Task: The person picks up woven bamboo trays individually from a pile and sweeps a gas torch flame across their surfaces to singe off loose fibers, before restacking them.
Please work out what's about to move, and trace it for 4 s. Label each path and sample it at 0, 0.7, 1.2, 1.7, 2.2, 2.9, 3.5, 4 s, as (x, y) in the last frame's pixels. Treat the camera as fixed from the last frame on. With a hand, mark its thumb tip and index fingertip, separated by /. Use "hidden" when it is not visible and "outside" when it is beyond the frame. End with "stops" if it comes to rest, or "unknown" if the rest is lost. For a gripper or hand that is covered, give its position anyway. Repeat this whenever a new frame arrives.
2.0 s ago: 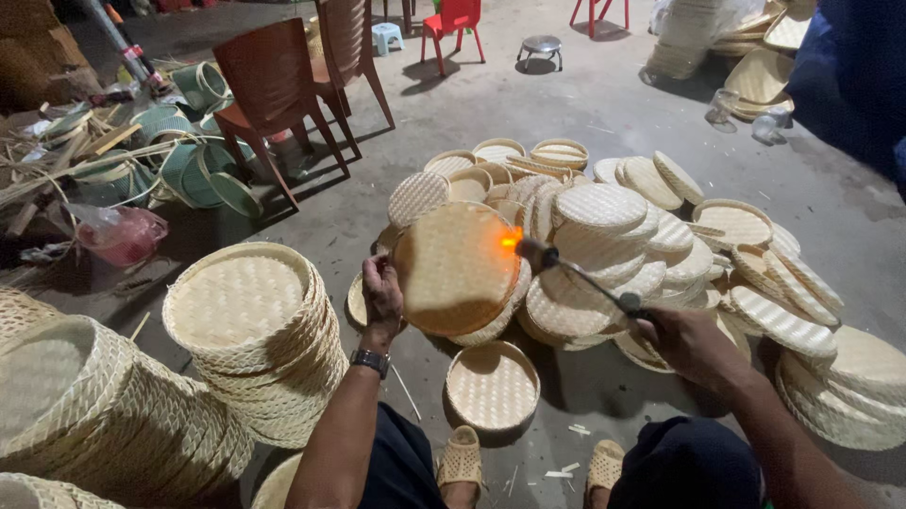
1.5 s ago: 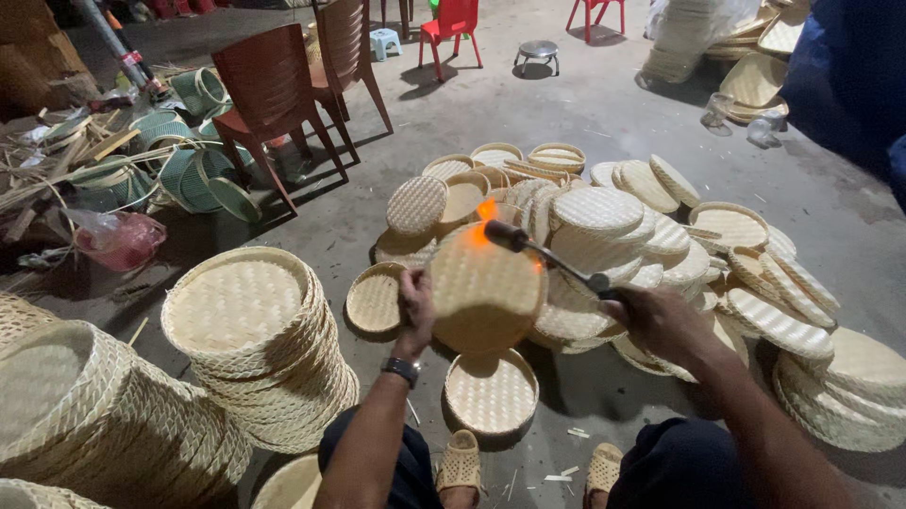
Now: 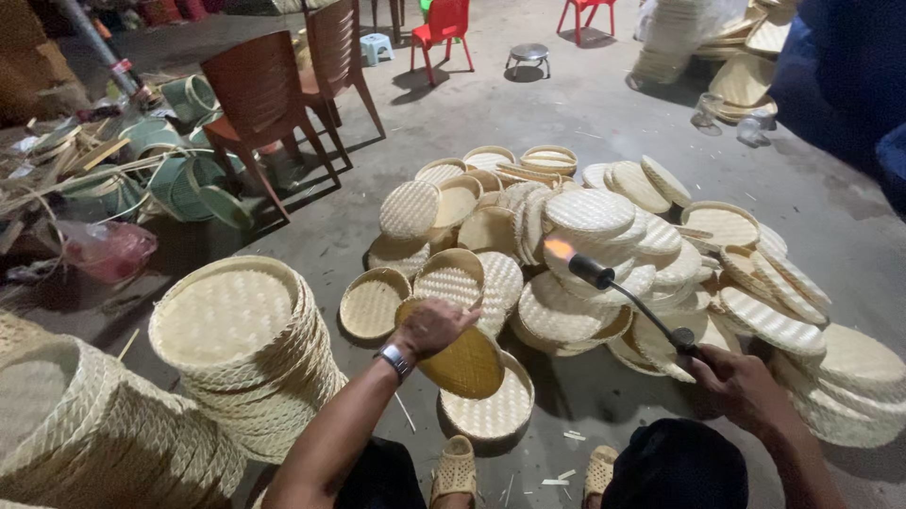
gas torch: (640, 307) (585, 318) (579, 307) (548, 322) (545, 297) (568, 284) (568, 324) (578, 332)
round woven bamboo tray: (453, 351) (489, 327) (472, 311) (473, 300) (464, 303) (461, 287) (448, 268) (427, 256)
left hand: (467, 320)/(463, 314) (449, 304)/(457, 294) (426, 303)/(436, 293) (429, 302)/(438, 287) (407, 302)/(419, 287) (403, 305)/(405, 286) (388, 300)/(385, 277) (377, 302)/(381, 280)
right hand: (689, 362)/(683, 357) (641, 363)/(635, 354) (620, 353)/(613, 341) (603, 365)/(591, 352) (609, 339)/(595, 331) (620, 331)/(610, 322) (626, 364)/(614, 354) (631, 376)/(623, 371)

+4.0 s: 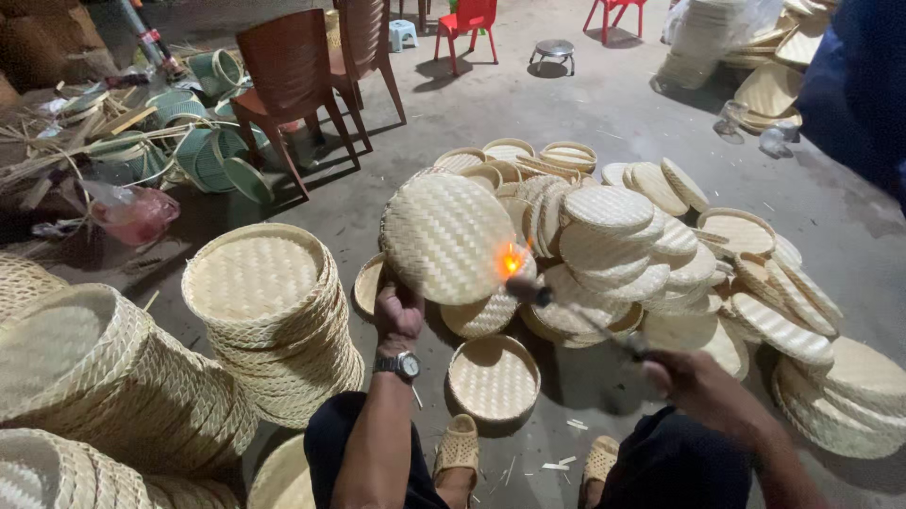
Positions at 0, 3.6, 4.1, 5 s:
gas torch: (595, 322) (661, 282) (695, 302) (630, 314)
round woven bamboo tray: (449, 239) (286, 457) (308, 440) (308, 440)
round woven bamboo tray: (494, 378) (494, 378) (494, 378) (468, 365)
left hand: (397, 280)/(402, 259) (361, 462)/(340, 451) (468, 402)/(454, 397) (431, 380)/(426, 380)
right hand: (644, 368)/(636, 363) (699, 326)/(696, 322) (743, 362)/(746, 346) (670, 359)/(670, 351)

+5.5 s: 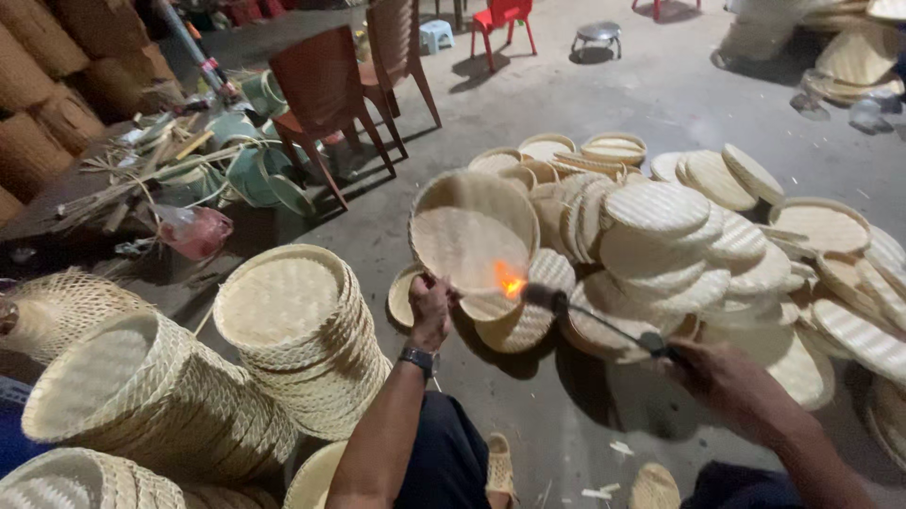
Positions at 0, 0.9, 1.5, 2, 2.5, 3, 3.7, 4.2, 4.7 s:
gas torch: (609, 327) (649, 294) (656, 295) (663, 289) (623, 275) (657, 302) (589, 303) (632, 268) (714, 222)
round woven bamboo tray: (474, 233) (491, 238) (510, 260) (519, 278) (536, 294) (522, 273) (533, 266) (536, 281) (599, 314)
left hand: (448, 276)/(440, 276) (457, 282)/(454, 281) (458, 278)/(458, 293) (463, 282)/(466, 277) (480, 286)/(480, 276) (467, 279)/(471, 282) (476, 283)/(481, 274) (477, 288)/(482, 282) (539, 368)/(548, 357)
right hand: (666, 365)/(666, 355) (689, 342)/(694, 341) (711, 342)/(706, 342) (713, 334)/(710, 330) (669, 322)/(666, 316) (714, 349)/(708, 350) (648, 347)/(636, 337) (685, 324)/(682, 317) (723, 297)/(724, 302)

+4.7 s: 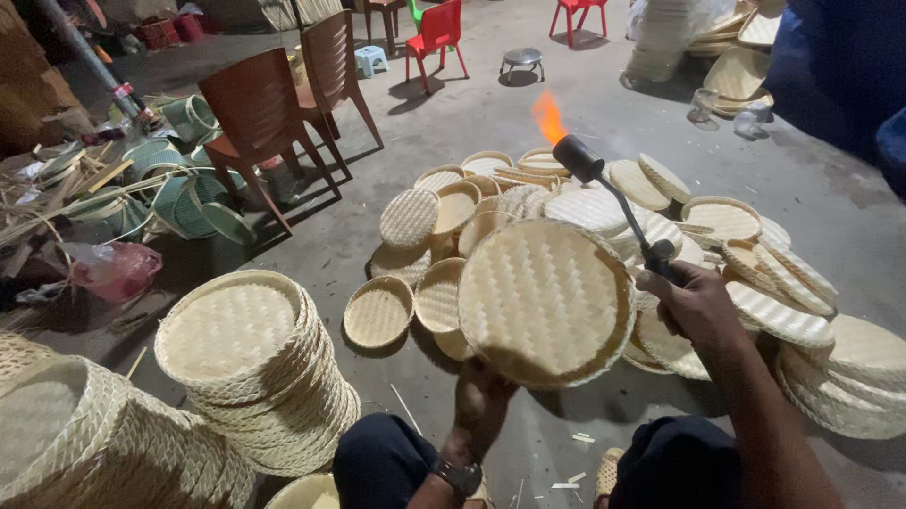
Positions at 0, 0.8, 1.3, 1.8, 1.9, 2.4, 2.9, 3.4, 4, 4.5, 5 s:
gas torch: (630, 216) (600, 251) (544, 330) (564, 318) (556, 335) (585, 314) (593, 310) (557, 312) (622, 302) (640, 323) (567, 324)
round woven bamboo tray: (545, 303) (580, 382) (469, 265) (431, 258) (432, 259) (445, 268) (449, 283) (479, 296) (459, 326) (476, 339) (482, 338)
left hand: (497, 362)/(504, 352) (494, 339)/(505, 337) (426, 310)/(429, 302) (403, 314)/(398, 305) (402, 313)/(400, 305) (394, 302)/(397, 301) (390, 297)/(398, 275) (422, 288)/(422, 282) (432, 292)/(437, 282) (458, 306)/(462, 286) (442, 311)/(453, 297)
right hand: (645, 278)/(646, 284) (637, 308)/(634, 307) (592, 368)/(586, 360) (611, 365)/(609, 359) (609, 374)/(597, 371) (630, 356)/(628, 359) (643, 354)/(636, 345) (615, 352)/(605, 345) (670, 359)/(665, 356) (683, 372)/(683, 363) (622, 369)/(611, 361)

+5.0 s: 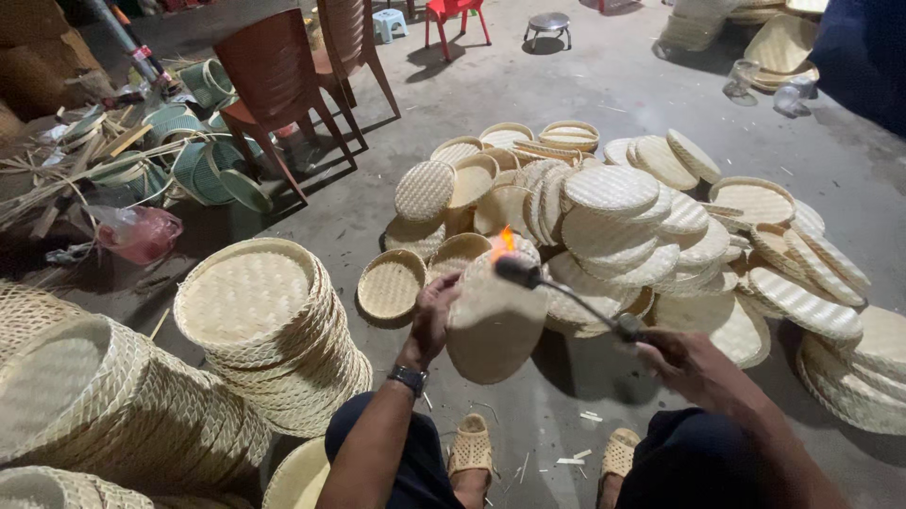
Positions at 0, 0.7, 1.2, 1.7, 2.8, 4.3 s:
gas torch: (583, 304) (621, 288) (559, 309) (578, 296) (612, 236) (573, 280)
round woven bamboo tray: (495, 314) (485, 283) (487, 267) (464, 254) (470, 255) (483, 261)
left hand: (456, 285)/(467, 272) (435, 286)/(444, 273) (436, 283)/(438, 264) (417, 285)/(414, 265) (399, 282)/(397, 262) (417, 280)/(422, 262)
right hand: (638, 352)/(627, 343) (663, 329)/(656, 330) (616, 353)/(603, 344) (629, 343)/(620, 333) (672, 272)/(664, 273) (620, 326)/(616, 320)

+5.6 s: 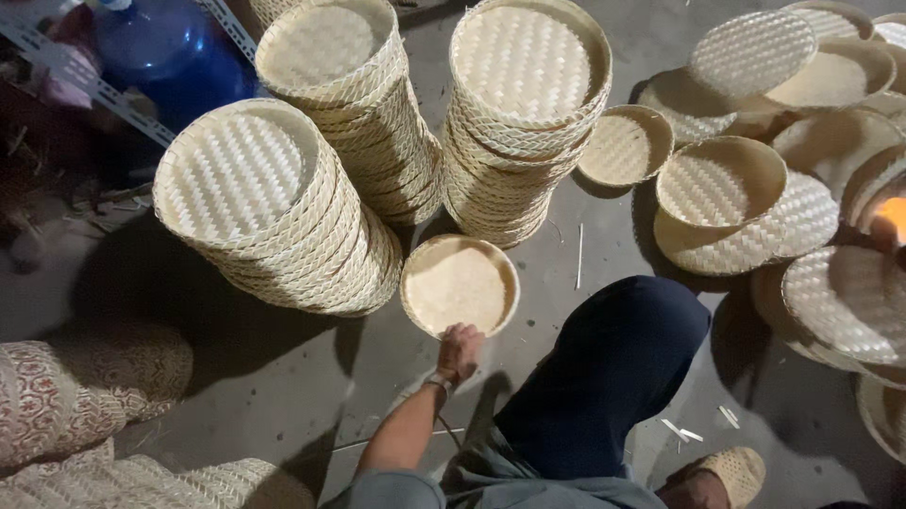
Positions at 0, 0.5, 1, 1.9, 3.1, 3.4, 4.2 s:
round woven bamboo tray: (459, 287) (448, 280) (476, 275) stops
round woven bamboo tray: (721, 181) (721, 181) (721, 181) (721, 181) (835, 121) (852, 115) (859, 161)
left hand: (474, 341)/(481, 342) (467, 329)/(473, 329) (520, 318)/(521, 298) (692, 234)/(667, 230) (763, 172)/(748, 162) (768, 173)/(752, 159) (772, 183)/(766, 174)

